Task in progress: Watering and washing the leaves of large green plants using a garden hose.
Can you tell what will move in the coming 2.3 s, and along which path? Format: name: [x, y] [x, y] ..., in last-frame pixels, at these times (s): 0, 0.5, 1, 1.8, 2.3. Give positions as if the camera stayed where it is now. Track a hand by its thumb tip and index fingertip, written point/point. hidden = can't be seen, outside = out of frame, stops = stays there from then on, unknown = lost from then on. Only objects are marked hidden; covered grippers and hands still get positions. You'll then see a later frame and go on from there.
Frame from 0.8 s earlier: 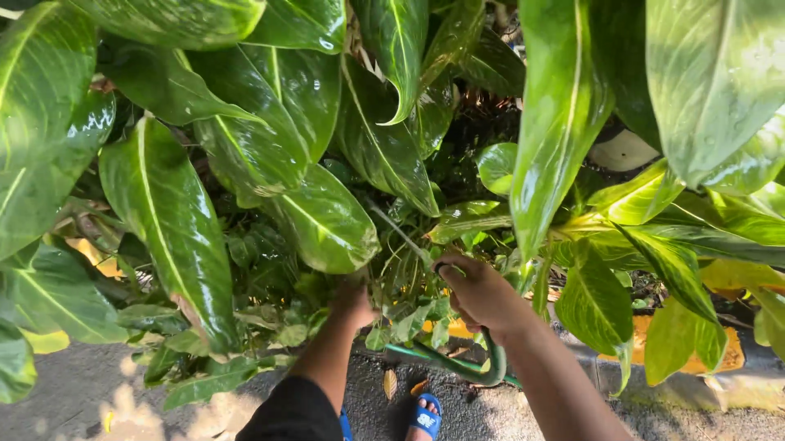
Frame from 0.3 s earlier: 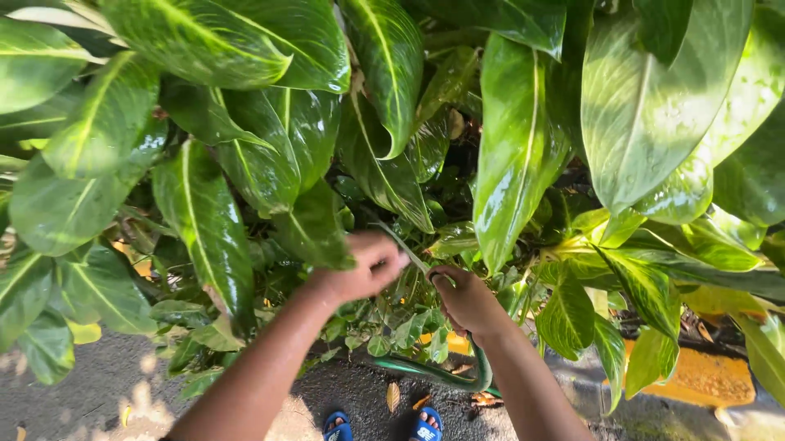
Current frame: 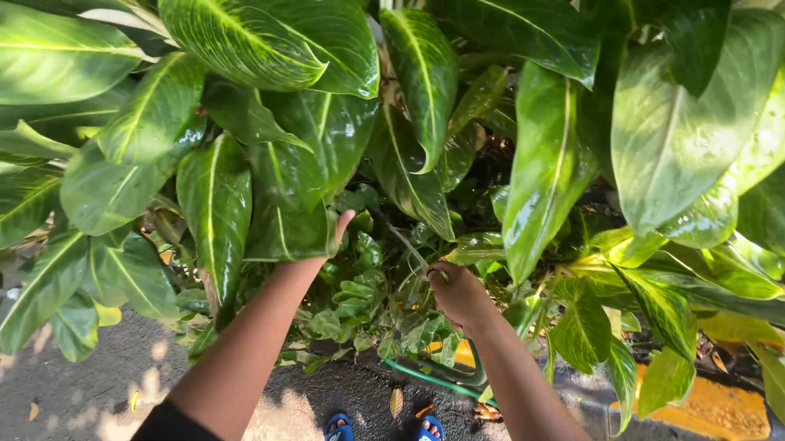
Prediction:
green garden hose: [478, 371] [477, 355] [499, 337] [473, 348] [447, 379]
large glossy green leaf: [290, 230] [280, 232] [278, 248] [284, 234] [278, 238]
left hand: [357, 217]/[323, 177] [322, 212]/[314, 199] [293, 213]/[321, 201] [276, 240]/[309, 230] [265, 250]/[304, 236]
right hand: [433, 274]/[425, 272] [430, 256]/[426, 254] [439, 229]/[430, 231] [417, 242]/[412, 237] [390, 267]/[389, 266]

